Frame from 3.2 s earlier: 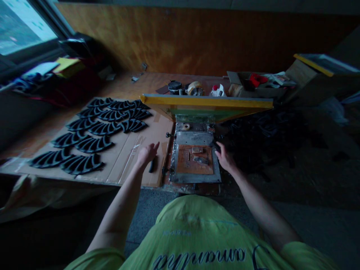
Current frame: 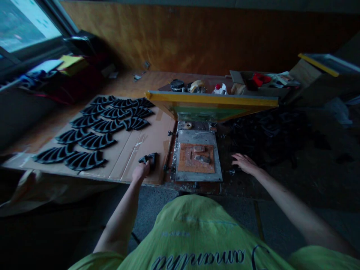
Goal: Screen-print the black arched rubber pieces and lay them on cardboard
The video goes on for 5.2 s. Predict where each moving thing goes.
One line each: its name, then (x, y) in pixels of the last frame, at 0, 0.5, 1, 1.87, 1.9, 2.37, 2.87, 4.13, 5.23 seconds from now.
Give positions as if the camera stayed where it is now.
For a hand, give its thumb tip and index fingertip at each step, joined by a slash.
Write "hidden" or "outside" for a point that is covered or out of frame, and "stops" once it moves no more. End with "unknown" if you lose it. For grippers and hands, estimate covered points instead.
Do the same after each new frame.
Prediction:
hinged screen-printing frame: (207, 106) (207, 106) (203, 125) (197, 153) (197, 153) (198, 154) (206, 107) (207, 106) (196, 152)
small squeegee: hidden hidden (199, 124) (197, 152) (196, 153) (197, 131) hidden hidden (194, 150)
black arched rubber piece: hidden (198, 153) hidden hidden hidden hidden (197, 155) hidden (142, 163)
right hand: (240, 165)/(232, 166) (204, 155)/(199, 151) unknown

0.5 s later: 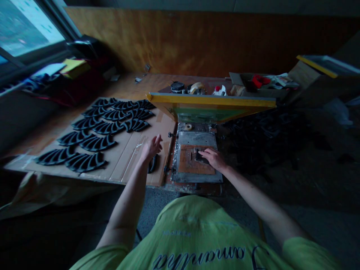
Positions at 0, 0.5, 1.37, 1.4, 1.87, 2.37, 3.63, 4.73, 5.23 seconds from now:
hinged screen-printing frame: (206, 109) (202, 127) (197, 154) (197, 154) (198, 155) (206, 109) (207, 107) (197, 153) (197, 154)
small squeegee: hidden (199, 126) (197, 154) (197, 154) (198, 133) hidden hidden (195, 151) (195, 159)
black arched rubber piece: (199, 154) hidden hidden hidden hidden (198, 156) hidden (142, 165) (142, 165)

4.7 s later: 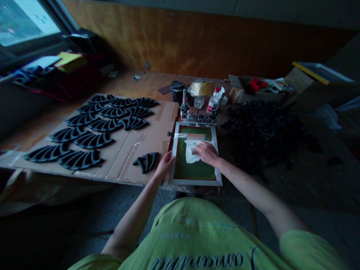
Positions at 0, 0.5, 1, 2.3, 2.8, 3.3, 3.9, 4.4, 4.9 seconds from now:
hinged screen-printing frame: (195, 153) (196, 154) (199, 151) (210, 108) (210, 108) (197, 154) (195, 153) (196, 153) (207, 120)
small squeegee: (195, 150) (196, 157) (199, 130) (199, 130) (199, 130) (199, 130) (197, 157) (195, 150) (201, 107)
black arched rubber piece: hidden hidden hidden (235, 148) (193, 155) hidden hidden hidden (198, 156)
left hand: (175, 157)/(174, 152) (175, 157)/(174, 153) (166, 140)/(173, 142) unknown
right hand: (197, 152)/(196, 153) (199, 158)/(195, 158) (214, 125)/(214, 121) (237, 146)/(232, 144) (195, 155)/(192, 154) (215, 134)/(215, 126) (200, 158)/(198, 161) (194, 154)/(192, 150) (211, 142)/(214, 144)

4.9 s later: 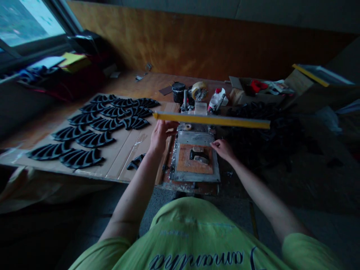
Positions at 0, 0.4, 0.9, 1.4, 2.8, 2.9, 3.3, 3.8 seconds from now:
hinged screen-printing frame: (207, 120) (209, 109) (209, 109) (209, 109) (209, 109) (209, 109) (209, 109) (203, 139)
black arched rubber piece: (155, 158) (155, 158) (155, 158) (156, 157) (141, 137) stops
black arched rubber piece: (149, 159) (149, 159) (149, 159) (149, 158) (135, 136) (136, 135) (133, 136) (133, 136)
black arched rubber piece: (140, 160) (140, 160) (140, 160) (143, 160) (129, 134) (129, 133) (127, 136) (127, 136)
black arched rubber piece: (133, 165) (133, 165) (133, 165) (136, 163) (121, 133) (122, 133) (121, 136) (121, 136)
black arched rubber piece: (198, 156) (194, 150) (126, 167) (129, 168) (117, 136) (117, 135) (115, 137) (115, 137)
left hand: (160, 115)/(173, 118) (190, 148)/(194, 153) (135, 166)/(141, 167) (137, 168)/(136, 174) (136, 143)/(133, 138) (135, 142)/(131, 138) (149, 129)/(147, 125) (165, 126)/(172, 131)
right hand: (211, 142)/(214, 144) (199, 153)/(200, 154) (229, 145)/(230, 143) (226, 147)/(225, 145) (201, 157)/(195, 154) (201, 156)/(195, 154) (189, 163)/(186, 152) (225, 142)/(222, 140)

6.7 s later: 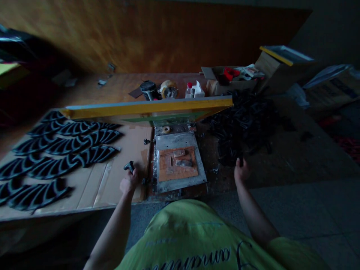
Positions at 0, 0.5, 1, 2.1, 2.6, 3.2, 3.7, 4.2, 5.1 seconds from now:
hinged screen-printing frame: (162, 113) (162, 113) (162, 113) (162, 113) (174, 158) (177, 159) (178, 157) (179, 137) (181, 105)
small squeegee: (169, 112) (169, 112) (169, 112) (169, 112) (169, 112) (173, 161) (175, 165) (166, 122) (166, 122)
black arched rubber piece: (129, 167) (132, 165) (133, 165) (132, 173) stops
black arched rubber piece: hidden hidden (229, 160) (172, 161) hidden hidden hidden (171, 163) (133, 177)
left hand: (137, 167)/(134, 173) (138, 168)/(135, 172) (140, 168)/(136, 173) (121, 145)/(131, 147) (132, 150)/(145, 150) (155, 165)/(153, 158) (155, 165)/(152, 158) (120, 140)/(137, 138) unknown
right hand: (239, 159)/(243, 158) (233, 167)/(237, 159) (227, 164)/(231, 155) (175, 161)/(171, 155) (194, 140)/(193, 139) (180, 159)/(178, 161) (177, 164)/(174, 164) (196, 130)/(198, 132) (219, 156)/(216, 153)

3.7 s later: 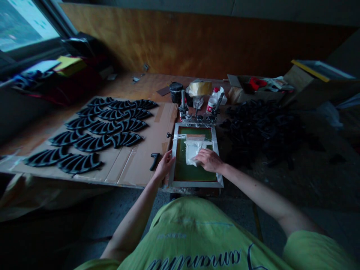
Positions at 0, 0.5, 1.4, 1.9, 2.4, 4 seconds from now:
hinged screen-printing frame: (196, 154) (203, 135) (207, 106) (207, 106) (198, 156) (204, 134)
small squeegee: (197, 159) (198, 118) stops
black arched rubber piece: hidden (197, 155) (175, 157) (149, 160) stops
black arched rubber piece: hidden hidden (232, 160) (194, 156) hidden (196, 156)
left hand: (175, 157)/(172, 151) (160, 127)/(170, 129) unknown
right hand: (196, 160)/(193, 160) (218, 132)/(219, 133) (235, 161)/(232, 158) (199, 155)/(194, 153) (217, 137)/(214, 132) unknown

